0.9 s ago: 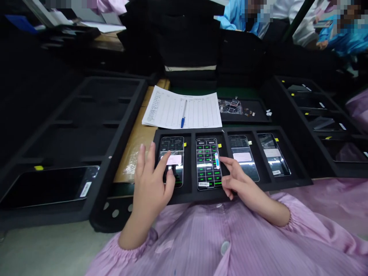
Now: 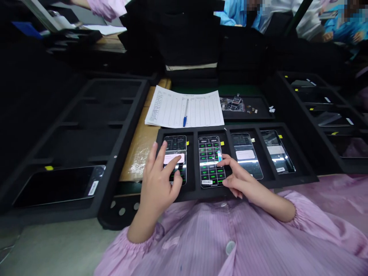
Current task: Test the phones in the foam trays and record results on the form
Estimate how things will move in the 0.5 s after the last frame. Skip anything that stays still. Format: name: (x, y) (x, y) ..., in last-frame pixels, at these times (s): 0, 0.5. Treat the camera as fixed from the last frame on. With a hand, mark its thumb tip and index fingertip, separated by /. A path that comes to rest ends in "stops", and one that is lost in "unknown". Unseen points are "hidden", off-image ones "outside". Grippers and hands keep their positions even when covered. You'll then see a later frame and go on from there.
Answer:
right hand: (222, 182)/(220, 170) (222, 168)/(213, 155)

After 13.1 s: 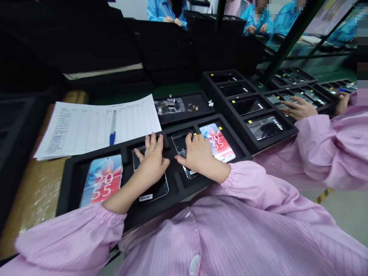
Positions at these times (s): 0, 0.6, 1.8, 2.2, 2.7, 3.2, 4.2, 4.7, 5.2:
left hand: (164, 157)/(162, 135) (151, 215)/(153, 186) (59, 209)/(63, 180) (71, 213)/(72, 188) unknown
right hand: (174, 156)/(190, 134) (203, 197)/(194, 167) (231, 144)/(225, 134) (231, 141)/(232, 128) (227, 138)/(222, 130) (224, 145)/(217, 145) (203, 147)/(190, 139) (230, 136)/(220, 126) (226, 141)/(218, 132)

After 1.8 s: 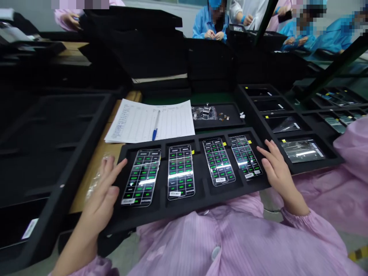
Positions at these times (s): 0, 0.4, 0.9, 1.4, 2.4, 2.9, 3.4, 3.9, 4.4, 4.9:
left hand: (116, 183)/(123, 161) (125, 190)/(126, 169) unknown
right hand: (261, 159)/(255, 147) (262, 156)/(262, 143) (257, 152)/(252, 143) (252, 158)/(243, 156) (231, 156)/(220, 146) (261, 150)/(252, 139) (255, 155)/(248, 144) (247, 155)/(240, 145) (250, 162)/(241, 155) (254, 170)/(246, 166)

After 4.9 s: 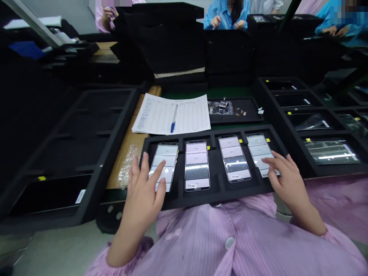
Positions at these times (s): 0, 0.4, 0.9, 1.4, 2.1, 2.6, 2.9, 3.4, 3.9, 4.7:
left hand: (163, 178)/(165, 162) (176, 174)/(176, 159) (198, 161)/(198, 149) (197, 170)/(198, 156) (194, 181)/(200, 167) (196, 182)/(201, 167) (195, 182)/(200, 169) (191, 183)/(197, 167) (161, 167)/(165, 156) (155, 154)/(154, 145)
right hand: (272, 169)/(263, 164) (246, 156)/(237, 147) (240, 165)/(232, 155) (241, 167)/(233, 157) (244, 171)/(233, 165) (244, 171)/(234, 165) (245, 170)/(235, 164) (250, 168)/(240, 161) (216, 165)/(206, 155) (276, 153)/(267, 144)

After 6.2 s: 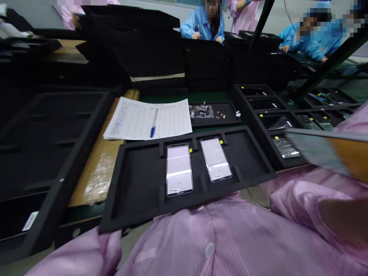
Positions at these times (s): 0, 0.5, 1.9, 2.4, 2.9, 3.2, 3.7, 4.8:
smartphone with yellow tag: (251, 155) (246, 155) (242, 156) stops

